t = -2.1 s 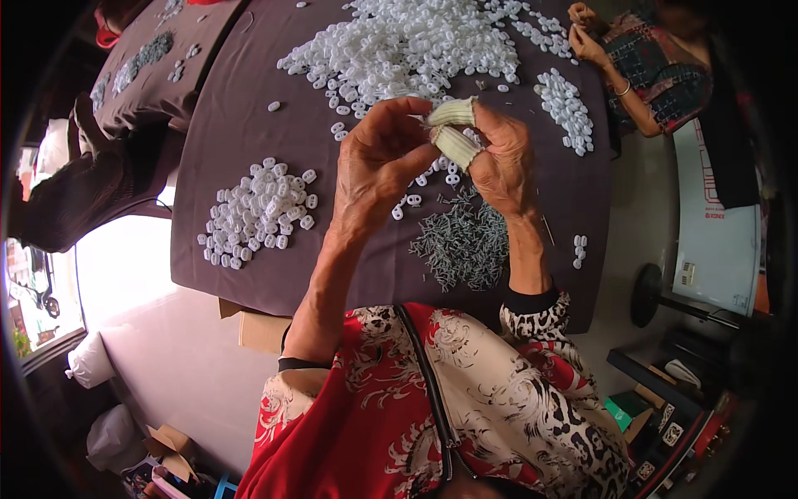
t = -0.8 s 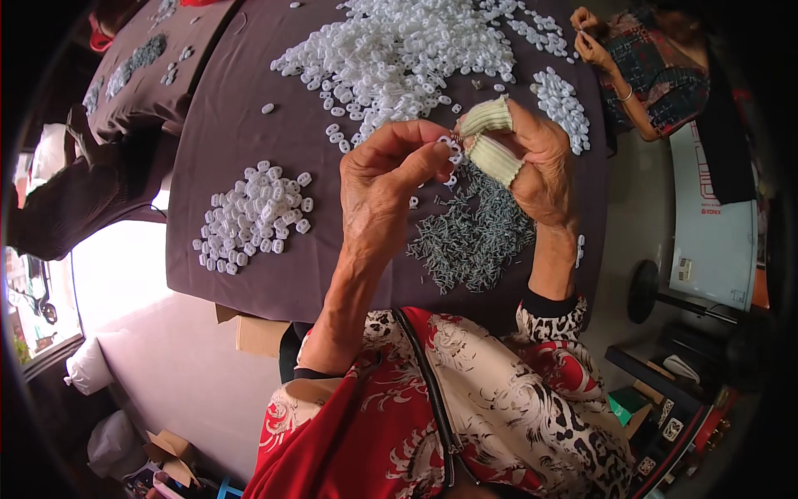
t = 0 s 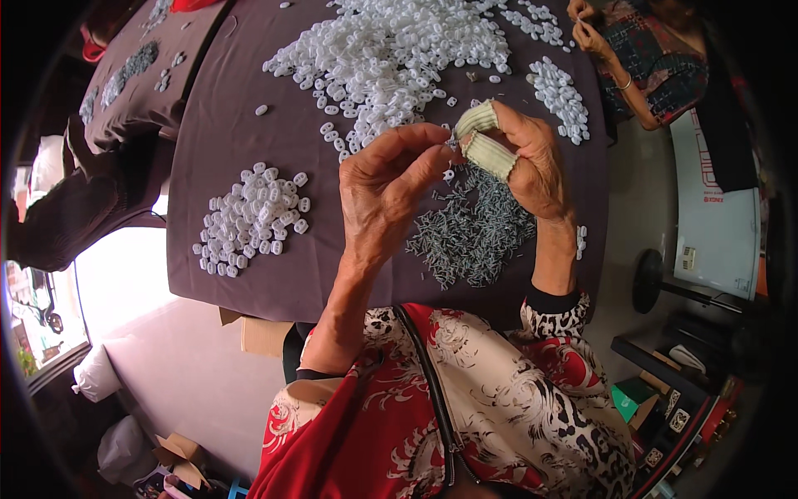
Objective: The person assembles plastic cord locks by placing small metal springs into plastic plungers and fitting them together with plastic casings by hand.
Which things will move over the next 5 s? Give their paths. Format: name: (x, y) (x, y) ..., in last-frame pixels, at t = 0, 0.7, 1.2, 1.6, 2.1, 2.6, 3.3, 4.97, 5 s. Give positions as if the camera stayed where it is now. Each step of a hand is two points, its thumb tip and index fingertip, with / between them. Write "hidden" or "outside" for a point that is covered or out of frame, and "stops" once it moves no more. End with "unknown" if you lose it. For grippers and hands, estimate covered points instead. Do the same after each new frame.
white plastic plunger: (451, 146) (452, 151) (453, 148) (452, 153) (456, 156) (449, 153) (446, 151) (431, 136) (432, 133)
small metal spring: (454, 137) hidden hidden (455, 144) (456, 147) hidden hidden (432, 126) (433, 123)
left hand: (442, 152)/(443, 137) (443, 154)/(444, 151) (448, 153)/(450, 144) (446, 157)/(446, 139) (450, 161)/(449, 137) (444, 158)/(437, 125) (441, 158)/(432, 126) (423, 140)/(418, 124) (423, 138)/(418, 122)
right hand: (484, 148)/(464, 134) (485, 163)/(467, 142) (489, 156)/(471, 130) (482, 148)/(466, 128) (494, 154)/(468, 123) (499, 148)/(460, 113) (492, 155)/(466, 128) (467, 138)/(443, 124) (470, 137)/(446, 122)

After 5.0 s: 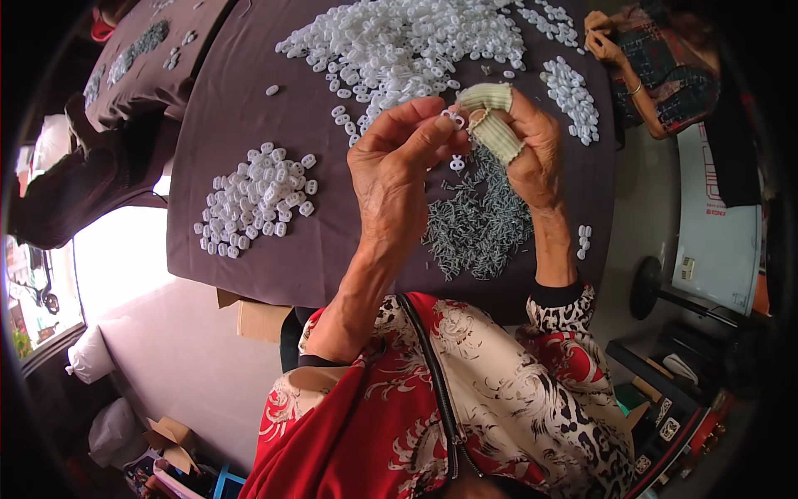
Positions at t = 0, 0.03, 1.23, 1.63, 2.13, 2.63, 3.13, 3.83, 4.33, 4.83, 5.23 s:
white plastic plunger: (453, 119) (454, 116) (416, 74) (450, 103) (488, 140) (488, 133) (486, 133) (480, 121) (492, 116) (504, 106) (506, 108)
small metal spring: (454, 109) (455, 106) (414, 67) (437, 84) (465, 106) (490, 129) (487, 124) (483, 117) (494, 106) (511, 98) (512, 100)
white oval plastic casing: hidden hidden hidden (442, 157) (496, 129) (496, 116) (491, 122) (485, 111) (512, 90) (521, 83) (518, 86)
left hand: (445, 121)/(440, 106) (445, 119)/(440, 104) (412, 81)/(413, 75) (412, 96)/(416, 93) (484, 149)/(484, 137) (486, 142)/(486, 131) (482, 140)/(481, 128) (474, 119)/(476, 110) (496, 119)/(494, 107) (509, 108)/(511, 97) (511, 112)/(509, 99)
right hand: (489, 124)/(464, 108) (491, 124)/(468, 106) (428, 186)/(428, 179) (450, 166)/(443, 152) (514, 138)/(500, 106) (514, 127)/(504, 93) (516, 128)/(498, 98) (514, 133)/(507, 98) (535, 98)/(522, 71) (547, 87)/(534, 62) (544, 91)/(529, 67)

